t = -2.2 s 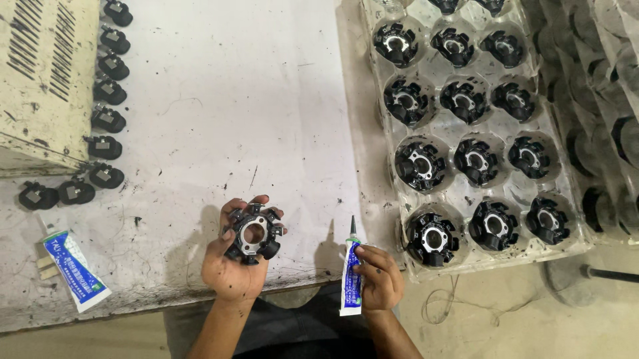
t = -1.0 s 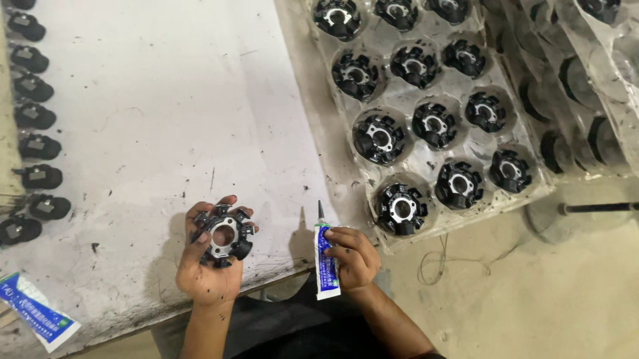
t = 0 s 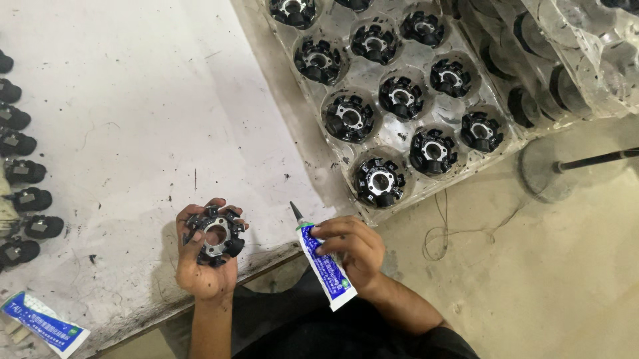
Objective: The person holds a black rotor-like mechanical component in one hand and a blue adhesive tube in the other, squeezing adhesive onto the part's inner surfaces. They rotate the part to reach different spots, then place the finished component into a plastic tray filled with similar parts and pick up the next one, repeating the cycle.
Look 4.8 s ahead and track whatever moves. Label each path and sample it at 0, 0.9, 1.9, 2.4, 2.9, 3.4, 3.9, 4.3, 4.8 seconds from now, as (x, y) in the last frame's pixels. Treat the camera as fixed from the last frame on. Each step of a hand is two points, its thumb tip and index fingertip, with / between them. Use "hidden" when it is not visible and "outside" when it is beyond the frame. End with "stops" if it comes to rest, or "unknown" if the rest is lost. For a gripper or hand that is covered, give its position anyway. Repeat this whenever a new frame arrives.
black rotor with metal hub: (215, 235) (221, 243) (223, 241) (224, 238) (226, 238) (222, 249) (229, 247) (231, 247) (236, 248)
blue adhesive tube: (323, 263) (324, 255) (314, 240) (312, 231) (348, 224) (334, 244) (335, 240) (334, 238) (342, 229)
left hand: (197, 236)/(200, 208) (212, 241)/(206, 215) (220, 241)/(212, 215) (220, 236)/(217, 212) (217, 242)/(217, 212) (221, 254)/(218, 225) (228, 249)/(226, 222) (228, 249)/(228, 222) (234, 250)/(234, 223)
right hand: (319, 254)/(327, 251) (307, 254)/(316, 241) (300, 234)/(311, 228) (299, 221)/(311, 216) (331, 214)/(348, 210) (314, 232)/(325, 225) (314, 233)/(321, 226) (315, 235)/(326, 229) (324, 224)/(325, 214)

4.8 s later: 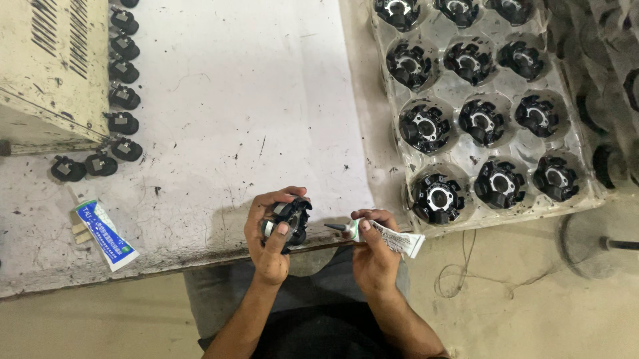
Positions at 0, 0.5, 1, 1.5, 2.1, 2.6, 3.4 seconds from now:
black rotor with metal hub: (287, 222) (290, 228) (290, 228) (295, 237) (314, 247) stops
blue adhesive tube: (384, 236) (376, 244) (364, 255) (371, 256) (400, 309) (385, 332) (372, 332)
left hand: (287, 223)/(290, 199) (290, 229)/(291, 203) (279, 232)/(281, 203) (282, 243)/(281, 214) (279, 252)/(310, 225) (269, 230)/(307, 211) (271, 236)/(304, 213)
right hand: (367, 227)/(371, 217) (352, 237)/(368, 232) (336, 247)/(361, 248) (342, 248)/(368, 249) (372, 290)/(408, 293) (352, 314)/(389, 320) (343, 319)/(376, 326)

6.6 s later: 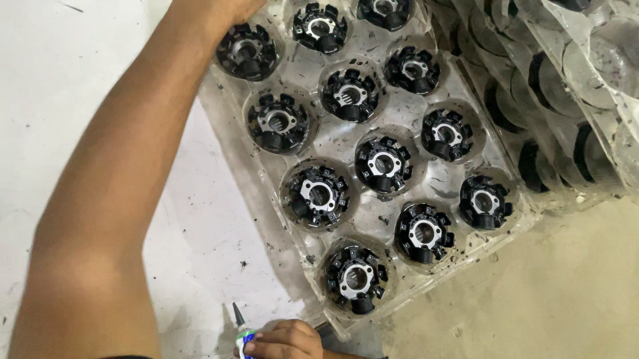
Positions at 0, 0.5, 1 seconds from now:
blue adhesive tube: (247, 347) outside (268, 349)
black rotor with metal hub: hidden (181, 186) (129, 338)
right hand: (252, 351)/(253, 343) (252, 357)/(264, 354) (251, 328)/(270, 335)

